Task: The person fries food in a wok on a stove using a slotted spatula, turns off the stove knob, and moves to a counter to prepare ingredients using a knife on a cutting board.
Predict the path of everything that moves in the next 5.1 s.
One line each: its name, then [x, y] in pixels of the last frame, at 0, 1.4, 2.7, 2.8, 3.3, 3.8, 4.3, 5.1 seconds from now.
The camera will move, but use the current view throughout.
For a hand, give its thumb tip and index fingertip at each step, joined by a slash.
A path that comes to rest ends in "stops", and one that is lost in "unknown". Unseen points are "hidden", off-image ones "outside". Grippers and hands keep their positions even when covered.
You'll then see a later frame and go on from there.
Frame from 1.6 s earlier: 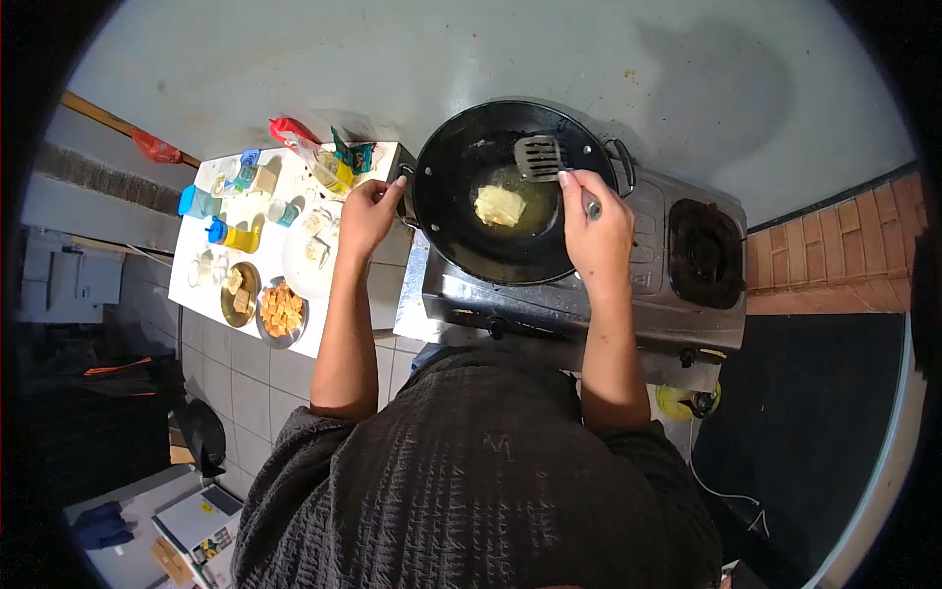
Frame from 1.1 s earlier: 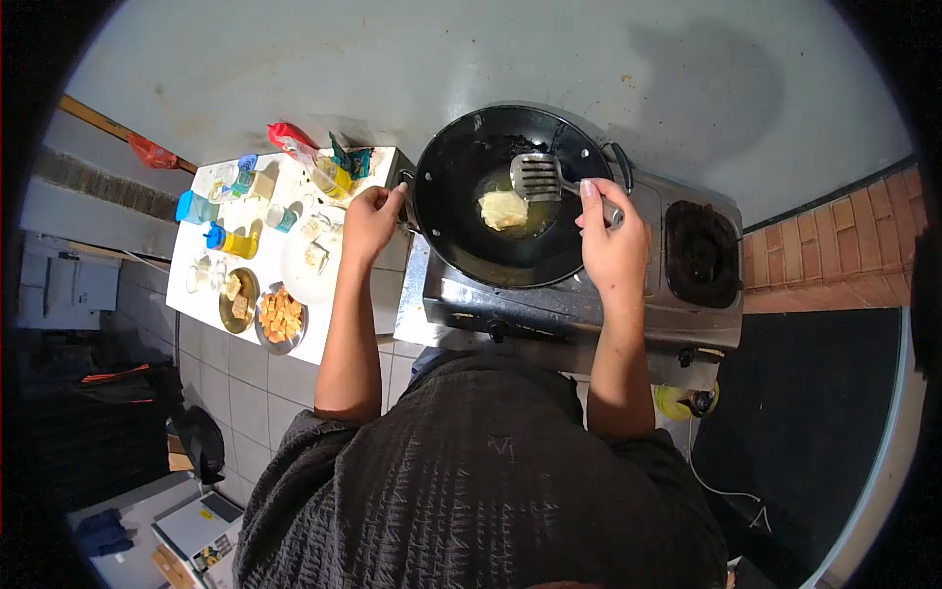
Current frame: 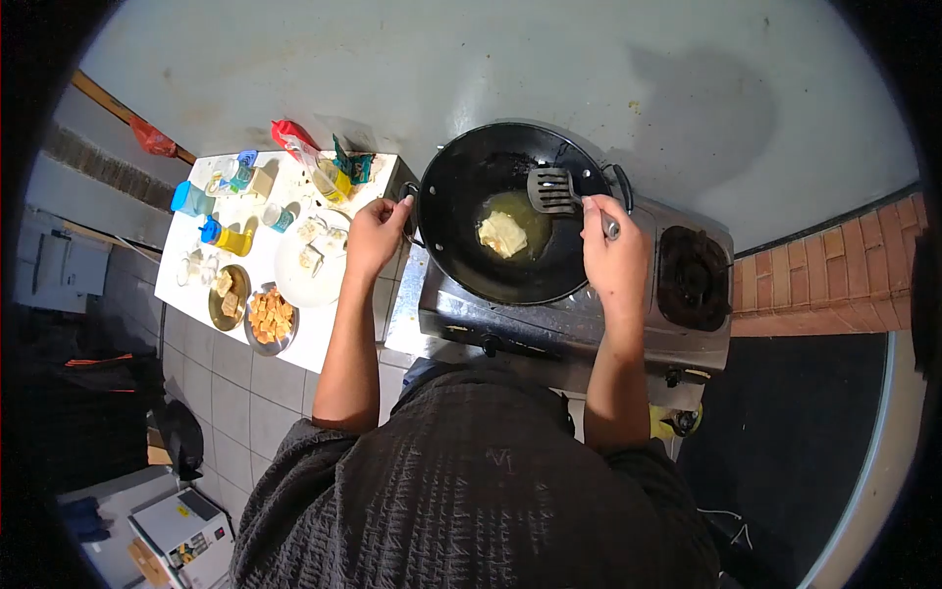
left hand: [408, 200]/[399, 219] [403, 201]/[393, 223] [400, 201]/[391, 222] [401, 201]/[392, 223] [401, 202]/[394, 224] [398, 201]/[390, 223] [395, 204]/[387, 227] [381, 204]/[376, 226]
right hand: [590, 205]/[591, 207] [589, 199]/[589, 203] [594, 206]/[589, 208] [592, 206]/[588, 207] [594, 209]/[591, 210] [591, 210]/[589, 209] [595, 155]/[594, 172] [575, 136]/[582, 160]

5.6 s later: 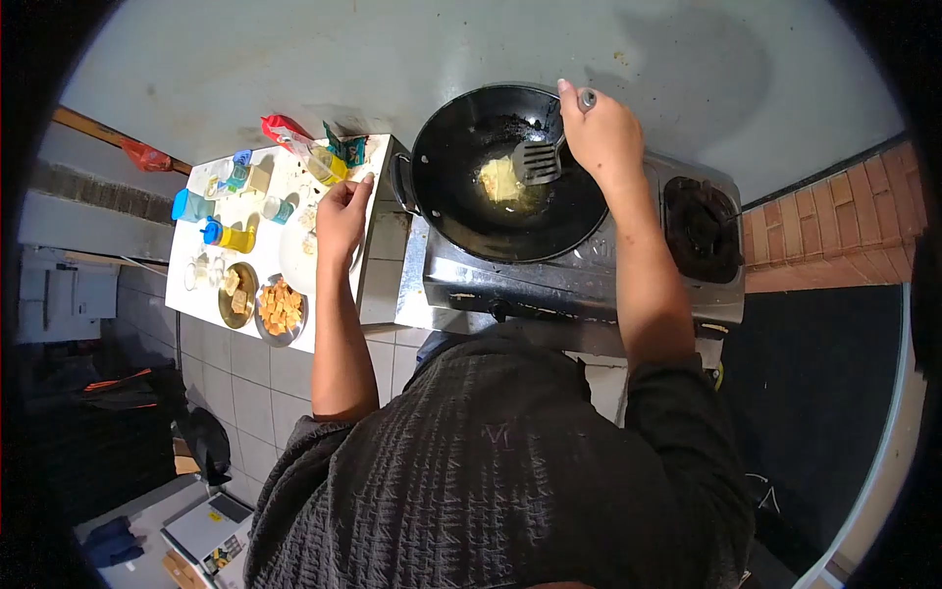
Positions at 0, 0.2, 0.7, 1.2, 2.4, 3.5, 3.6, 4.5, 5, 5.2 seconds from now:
metal slotted spatula: [549, 153] [555, 157] [554, 160] [519, 151] [558, 147] [553, 147] [562, 147] [566, 142] [570, 146] [570, 152]
battered fritter: [500, 180] [500, 180] [500, 180] [470, 174] [510, 179] [493, 189] [500, 185] stops
left hand: [370, 177]/[367, 200] [370, 178]/[367, 200] [372, 179]/[370, 201] [373, 178]/[370, 200] [379, 174]/[376, 196] [374, 179]/[372, 200] [373, 180]/[372, 198] [378, 178]/[375, 198] [389, 171]/[386, 191] [393, 170]/[388, 188]
right hand: [563, 90]/[574, 116] [566, 89]/[577, 116] [565, 98]/[576, 123] [553, 90]/[559, 119] [567, 101]/[580, 129] [563, 98]/[574, 126] [568, 99]/[580, 125] [581, 114]/[587, 128] [596, 135]/[601, 142] [603, 144]/[604, 151]

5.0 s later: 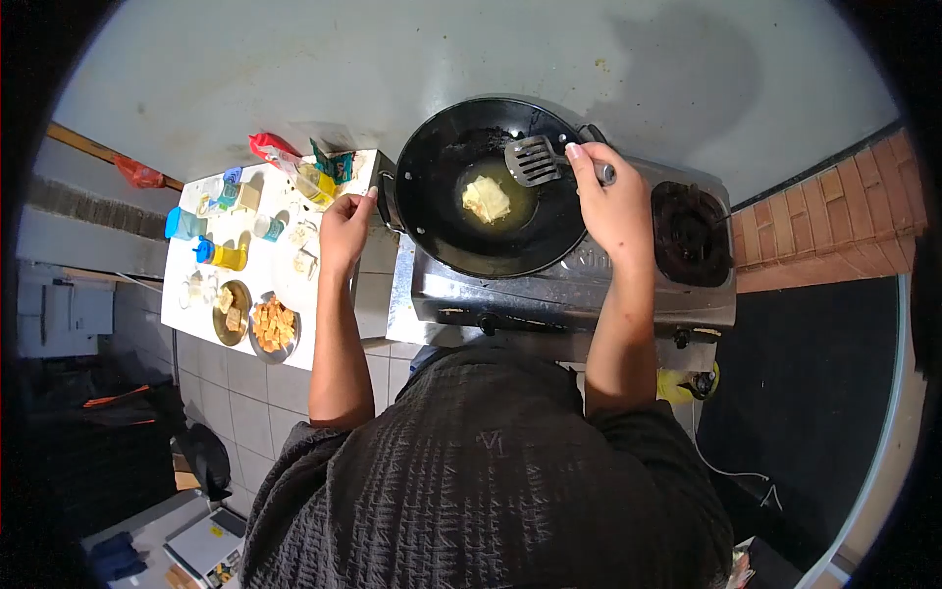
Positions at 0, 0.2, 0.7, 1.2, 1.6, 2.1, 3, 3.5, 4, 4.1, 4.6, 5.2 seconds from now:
metal slotted spatula: [549, 161] [550, 166] [523, 183] [501, 176] [479, 208] [532, 221] [597, 208] [573, 166] [526, 156] [523, 160] [540, 165] [523, 153]
left hand: [372, 191]/[370, 211] [376, 189]/[373, 207] [380, 180]/[372, 206] [378, 187]/[369, 215] [360, 206]/[350, 237] [347, 191]/[336, 224] [382, 209]/[392, 240] [358, 189]/[365, 214] [372, 191]/[368, 218] [373, 191]/[369, 218] [371, 189]/[366, 215] [366, 195]/[362, 222]
right hand: [575, 148]/[580, 154] [581, 157]/[584, 163] [568, 171]/[562, 184] [561, 204]/[552, 203] [531, 252]/[522, 247] [619, 300]/[583, 279] [663, 229]/[643, 234] [639, 196]/[615, 195] [556, 158]/[561, 162] [552, 155]/[558, 162] [566, 150]/[574, 163] [560, 170]/[560, 174]

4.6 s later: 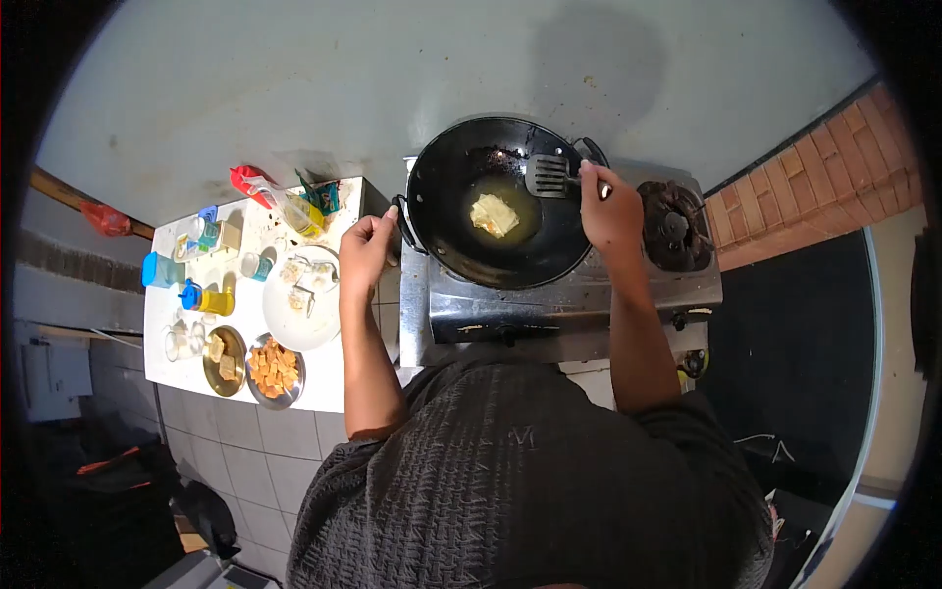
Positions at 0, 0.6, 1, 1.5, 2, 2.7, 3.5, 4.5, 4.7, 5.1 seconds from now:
metal slotted spatula: [561, 178] [554, 168] [573, 171] [559, 183] [542, 183] [541, 186] [557, 178] [544, 175] [554, 189] [554, 180]
right hand: [587, 163]/[589, 175] [591, 182]/[585, 185] [611, 193]/[608, 189] [581, 183]/[580, 186] [576, 181]/[569, 187] [575, 177]/[571, 184] [584, 172]/[578, 182] [582, 181]/[574, 193] stops

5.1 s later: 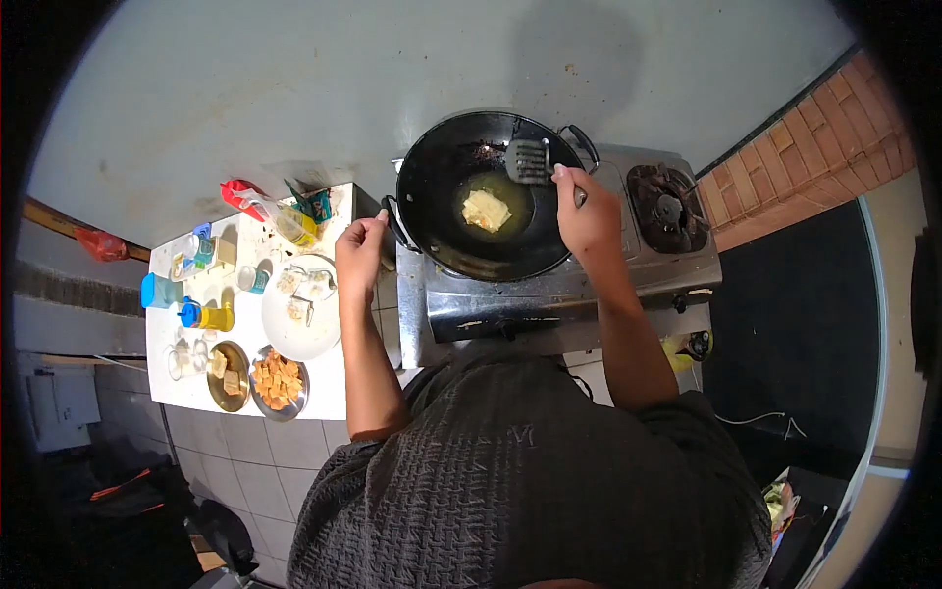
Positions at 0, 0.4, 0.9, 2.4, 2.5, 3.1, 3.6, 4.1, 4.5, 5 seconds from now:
metal slotted spatula: [542, 168] [530, 179] [526, 196] [541, 164] [529, 175] [533, 178] [529, 176] [537, 180] [539, 165] [532, 170]
right hand: [564, 169]/[561, 177] [564, 172]/[560, 179] [563, 167]/[558, 186] [568, 150]/[564, 164] [566, 154]/[563, 167] stops

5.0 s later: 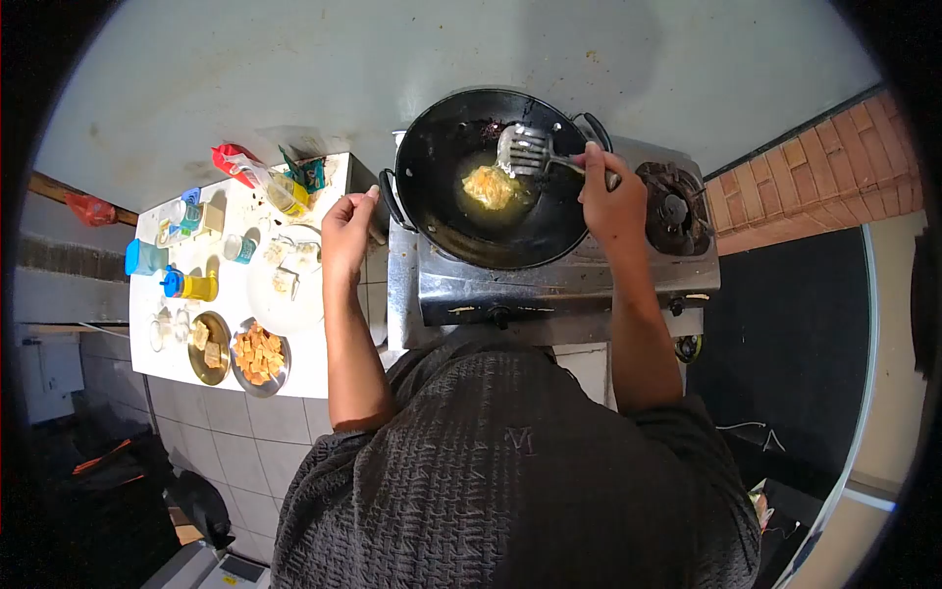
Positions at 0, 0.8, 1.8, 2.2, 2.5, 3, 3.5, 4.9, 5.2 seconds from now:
metal slotted spatula: [546, 156] [542, 141] [558, 158] [544, 159] [561, 152] [544, 150] [558, 132] [547, 140] [547, 145]

